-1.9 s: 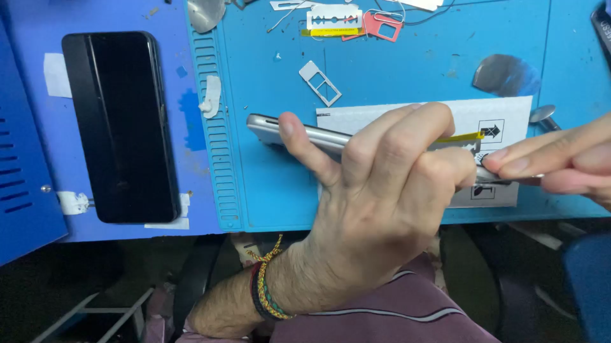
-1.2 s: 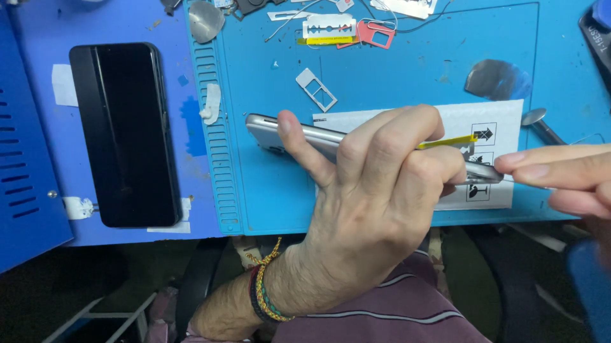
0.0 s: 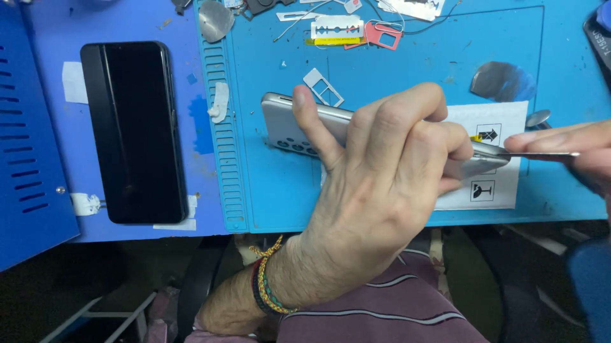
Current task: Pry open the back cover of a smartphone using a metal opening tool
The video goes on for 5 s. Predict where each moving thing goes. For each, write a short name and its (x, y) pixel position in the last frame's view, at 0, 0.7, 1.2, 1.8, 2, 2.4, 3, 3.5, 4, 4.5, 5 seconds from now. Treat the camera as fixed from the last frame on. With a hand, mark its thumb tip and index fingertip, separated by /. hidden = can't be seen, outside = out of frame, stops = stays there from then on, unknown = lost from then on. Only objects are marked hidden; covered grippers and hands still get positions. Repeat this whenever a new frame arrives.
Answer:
white smartphone with blue logo: (384, 141) (378, 146) (379, 141) (388, 134) (385, 133) (384, 131) (408, 129) (394, 123) (380, 153) (393, 141) (408, 151)
metal opening tool: (568, 155) (553, 180) (552, 149) (564, 103) (576, 91) (587, 126) (599, 137) (580, 276) outside outside outside
left hand: (458, 173)/(450, 152) (443, 143)/(447, 164) (451, 160)/(448, 160) (465, 196)/(461, 120) (464, 196)/(458, 113) (465, 192)/(457, 118) (333, 149)/(260, 68) (430, 224)/(342, 75) (454, 204)/outside (477, 185)/outside (493, 200)/outside
right hand: (576, 151)/(529, 145) (545, 175)/(519, 166) (529, 148)/(506, 145) (560, 118)/(516, 102) (521, 94)/(516, 109) (533, 111)/(541, 113) (528, 126)/(525, 122) (496, 216)/(497, 193) outside outside/(609, 86) outside

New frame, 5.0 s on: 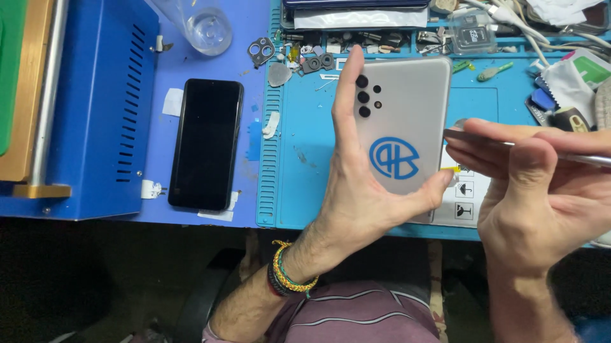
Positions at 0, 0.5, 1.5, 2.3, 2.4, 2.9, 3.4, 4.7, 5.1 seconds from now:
white smartphone with blue logo: (398, 143) (403, 152) (399, 153) (396, 149) (395, 150) (386, 153) (387, 158) (394, 157) (394, 156)
metal opening tool: (539, 151) (543, 159) (526, 180) (499, 181) (496, 180) (494, 153) (490, 131) (502, 145) (504, 153)
left hand: (448, 176)/(351, 54) (443, 157)/(387, 65) (416, 140)/(415, 64) (416, 138)/(403, 74) (415, 139)/(402, 75) (405, 145)/(394, 76) (407, 147)/(395, 81) stops
right hand: (533, 136)/(535, 128) (510, 140)/(509, 135) (490, 152)/(499, 157) (446, 142)/(461, 152) (442, 140)/(460, 149) (444, 110)/(450, 122) (447, 106)/(467, 110) (488, 132)/(502, 138) (478, 121)/(479, 134)

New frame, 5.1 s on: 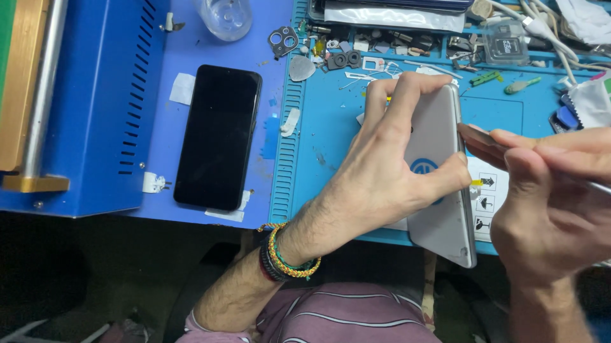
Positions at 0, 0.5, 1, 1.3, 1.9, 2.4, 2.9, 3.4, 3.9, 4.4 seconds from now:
metal opening tool: (549, 173) (549, 170) (546, 145) (545, 140) (532, 120) (543, 183) (545, 167) (543, 113) (539, 96) (540, 177)
left hand: (463, 164)/(448, 88) (464, 168)/(448, 92) (460, 167)/(447, 90) (458, 170)/(448, 93) (459, 170)/(442, 96) (458, 168)/(441, 94) (462, 169)/(448, 95) (462, 173)/(446, 97) (460, 173)/(440, 97) (455, 171)/(438, 98)
right hand: (525, 139)/(521, 151) (522, 143)/(541, 150) (516, 119)/(516, 125) (510, 114)/(536, 124) (523, 92)/(507, 104) (498, 148)/(505, 161) (506, 124)/(503, 139) (505, 93)/(502, 104) (502, 69)/(491, 91) (512, 150)/(510, 150)

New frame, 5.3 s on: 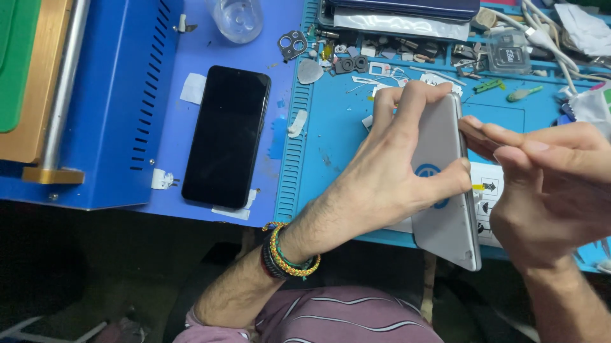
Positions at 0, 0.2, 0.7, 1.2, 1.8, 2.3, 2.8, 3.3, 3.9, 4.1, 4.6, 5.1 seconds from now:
white smartphone with blue logo: (442, 176) (443, 175) (441, 177) (439, 179) (471, 196) (491, 230) (449, 229) (414, 212) (408, 213) (408, 213) (405, 213) (399, 217)
metal opening tool: (539, 166) (540, 155) (539, 127) (547, 98) (608, 157) outside (570, 189) (539, 217) (537, 237) (538, 239) (529, 250) (518, 262)
left hand: (466, 172)/(450, 99) (466, 171)/(454, 98) (466, 173)/(452, 102) (464, 174)/(450, 100) (498, 197)/(499, 110) (517, 248)/(561, 180) (453, 242)/(499, 175) (449, 225)/(459, 232) (418, 214)/(423, 221) (426, 203)/(429, 220) (436, 202)/(433, 227) (431, 227)/(431, 239)
right hand: (511, 138)/(499, 142) (514, 128)/(503, 131) (508, 107)/(493, 110) (505, 78)/(517, 81) (595, 139)/(570, 124) outside/(606, 139) (492, 221)/(535, 181) (460, 229)/(478, 211) (455, 226)/(480, 218) (456, 222)/(482, 219) (466, 223)/(480, 219) (465, 250)/(471, 229)

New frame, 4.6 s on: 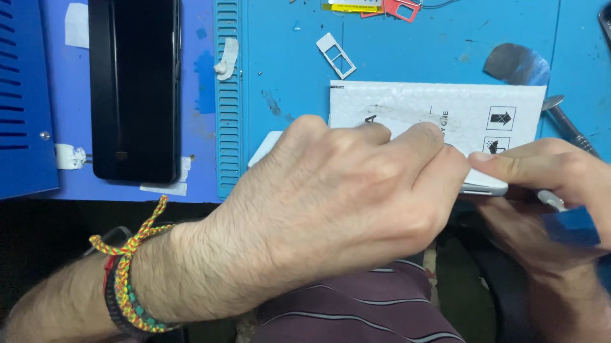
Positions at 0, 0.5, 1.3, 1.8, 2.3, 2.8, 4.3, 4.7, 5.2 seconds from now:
white smartphone with blue logo: (378, 166) (368, 173) (364, 176) (362, 168) (350, 166) (352, 164) (351, 166) (357, 164) (353, 167)
metal opening tool: (552, 200) (535, 220) (515, 115) (525, 99) (591, 206) (530, 196) (596, 233) (564, 263) (536, 234)
left hand: (412, 147)/(407, 185) (405, 186)/(404, 204) (410, 221)/(419, 193) (386, 165)/(395, 207) (372, 159)/(381, 185) (374, 167)/(392, 177) (393, 178)/(396, 212) (396, 177)/(395, 214) (392, 163)/(398, 205)
right hand: (465, 170)/(484, 163) (462, 207)/(470, 178) (456, 144)/(479, 92) (498, 99)/(505, 98) (570, 212)/(578, 218) (576, 226)/(557, 209) (587, 269)/(580, 238) (552, 258)/(536, 223) (523, 250)/(527, 210)

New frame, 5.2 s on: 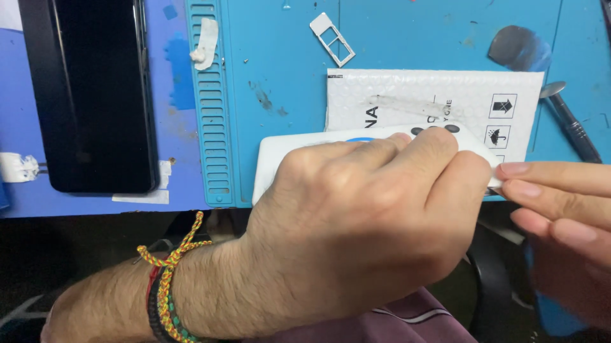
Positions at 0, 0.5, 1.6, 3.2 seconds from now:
white smartphone with blue logo: (376, 166) (379, 163) (373, 153) (375, 148)
metal opening tool: (544, 219) (544, 199) (540, 183) (536, 147)
left hand: (422, 162)/(430, 208) (426, 147)/(426, 191) (482, 154)/(429, 153) (492, 128)/(436, 119)
right hand: (528, 234)/(538, 196) (558, 205)/(553, 193) (543, 176)/(544, 176) (552, 166)/(532, 152)

